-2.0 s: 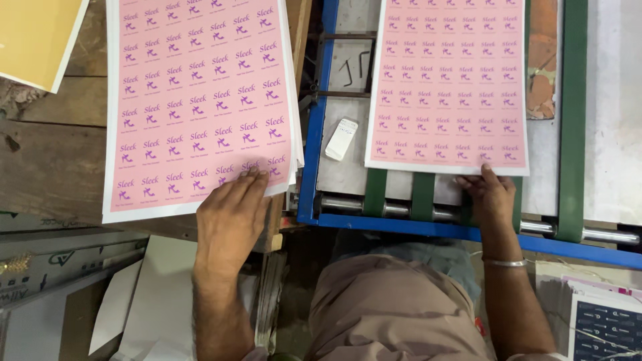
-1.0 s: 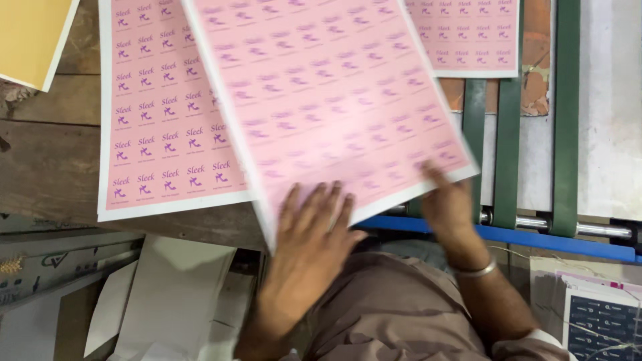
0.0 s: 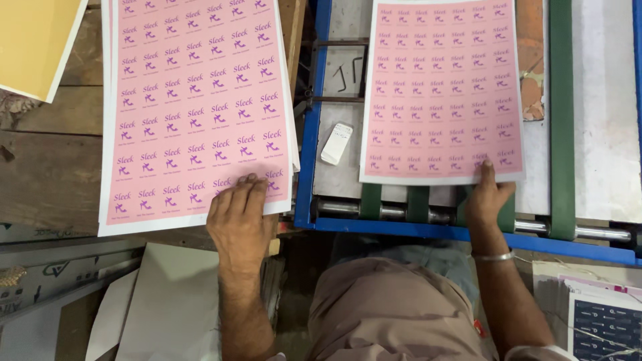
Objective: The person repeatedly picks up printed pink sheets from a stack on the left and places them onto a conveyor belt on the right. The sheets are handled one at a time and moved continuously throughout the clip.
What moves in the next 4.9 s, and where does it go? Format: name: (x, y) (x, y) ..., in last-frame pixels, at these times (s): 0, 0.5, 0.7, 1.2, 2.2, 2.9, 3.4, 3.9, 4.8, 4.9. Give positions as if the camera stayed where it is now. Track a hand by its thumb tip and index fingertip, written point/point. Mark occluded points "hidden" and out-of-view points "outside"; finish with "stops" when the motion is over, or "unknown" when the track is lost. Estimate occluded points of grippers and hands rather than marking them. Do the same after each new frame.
pink printed sheet: (441, 86) (437, 47) (437, 47) hidden hidden hidden hidden hidden hidden hidden
pink printed sheet: (196, 100) (182, 104) (261, 114) (438, 85) (438, 75) (448, 44) (448, 44) (448, 44) hidden hidden
pink printed sheet: hidden (189, 95) (189, 95) (189, 95) (189, 95) (292, 111) (459, 104) (439, 117) (433, 52) (433, 52)
pink printed sheet: hidden hidden hidden hidden hidden (188, 96) (188, 96) (188, 96) (231, 113) (269, 119)
left hand: (267, 197)/(263, 179) (217, 192)/(214, 171) (342, 209)/(338, 180) (283, 189)/(266, 163) (267, 205)/(261, 181) (384, 243)/(374, 204) (268, 189)/(265, 166) (268, 194)/(261, 174) (306, 206)/(310, 174) (364, 216)/(365, 181)
right hand: (488, 162)/(499, 163) (451, 174)/(444, 165) (402, 210)/(384, 182) (496, 165)/(505, 155) (482, 160)/(484, 155) (406, 185)/(397, 169) (513, 187)/(524, 180) (489, 204)/(493, 198) (417, 196)/(403, 175) (393, 210)/(377, 185)

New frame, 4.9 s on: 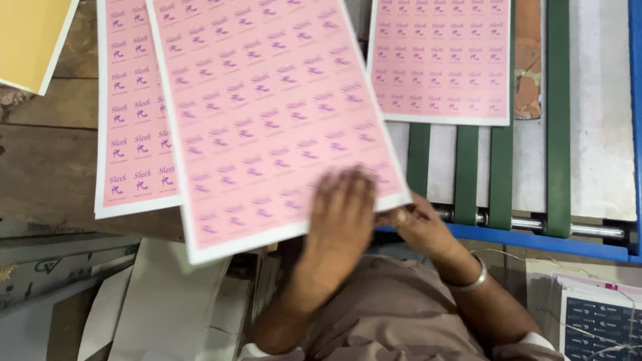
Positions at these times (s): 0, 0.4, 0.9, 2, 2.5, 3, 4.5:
pink printed sheet: (276, 110) (406, 92) (444, 124) (492, 35) (492, 35) (492, 35) hidden
pink printed sheet: (134, 115) (134, 115) (134, 115) (237, 98) (402, 81) (446, 129) (455, 38)
pink printed sheet: hidden hidden hidden (196, 81) (196, 81) (196, 81) (293, 111)
left hand: (367, 211)/(369, 176) (309, 194)/(295, 162) (280, 181)/(275, 160) (306, 194)/(307, 158) (309, 193)/(285, 155) (265, 180)/(267, 161) (384, 232)/(374, 187)
right hand: (396, 206)/(379, 181) (488, 161)/(495, 149) (501, 216)/(508, 207) (421, 193)/(407, 172) (474, 154)/(483, 146) (497, 216)/(506, 207) (396, 189)/(392, 175)

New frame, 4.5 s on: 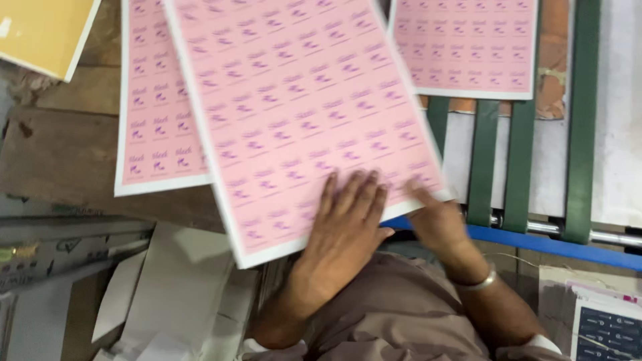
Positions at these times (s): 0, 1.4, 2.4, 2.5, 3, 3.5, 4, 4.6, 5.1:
pink printed sheet: (301, 110) (460, 60) (512, 24) (512, 24) (512, 24) hidden hidden hidden hidden
pink printed sheet: (155, 100) (155, 100) (371, 75) (428, 81) (458, 110) (458, 64) (461, 41) hidden hidden
pink printed sheet: hidden hidden (221, 80) (221, 80) (221, 80) (221, 80) (274, 100) (467, 89) (454, 114)
left hand: (390, 232)/(381, 187) (286, 197)/(283, 164) (348, 214)/(334, 181) (310, 199)/(302, 172) (289, 184)/(283, 160) (280, 200)/(280, 172) (341, 201)/(346, 173) (287, 177)/(280, 151) (288, 179)/(281, 155)
right hand: (404, 189)/(400, 175) (501, 152)/(500, 146) (456, 160)/(463, 147) (492, 157)/(504, 147) (503, 201)/(509, 195) (495, 149)/(494, 145) (419, 200)/(403, 177) (523, 169)/(535, 155) (508, 204)/(518, 191)

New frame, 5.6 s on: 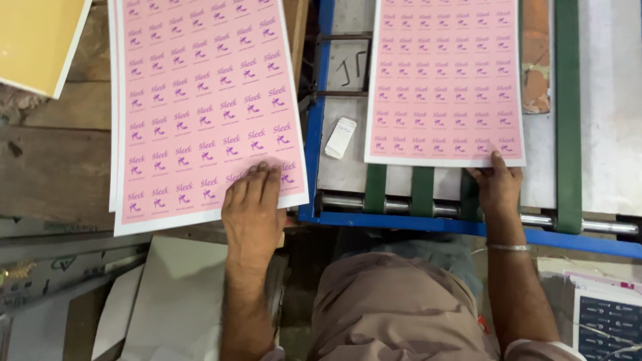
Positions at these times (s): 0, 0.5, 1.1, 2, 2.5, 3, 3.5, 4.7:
pink printed sheet: (206, 95) (283, 108) (454, 103) (453, 82) (471, 39) (471, 39) (471, 39) hidden
pink printed sheet: hidden (207, 99) (207, 99) (207, 99) (197, 101) (358, 109) (454, 130) (449, 55)
left hand: (275, 197)/(275, 169) (373, 197)/(373, 165) (284, 168)/(274, 143) (290, 198)/(280, 165) (245, 192)/(244, 161) (342, 222)/(321, 186) (283, 194)/(283, 171) (232, 186)/(232, 166)
right hand: (496, 154)/(494, 148) (409, 192)/(394, 166) (523, 182)/(536, 173) (494, 165)/(494, 157) (448, 182)/(440, 169) (480, 164)/(477, 153) (517, 214)/(525, 201) (460, 175)/(453, 164)

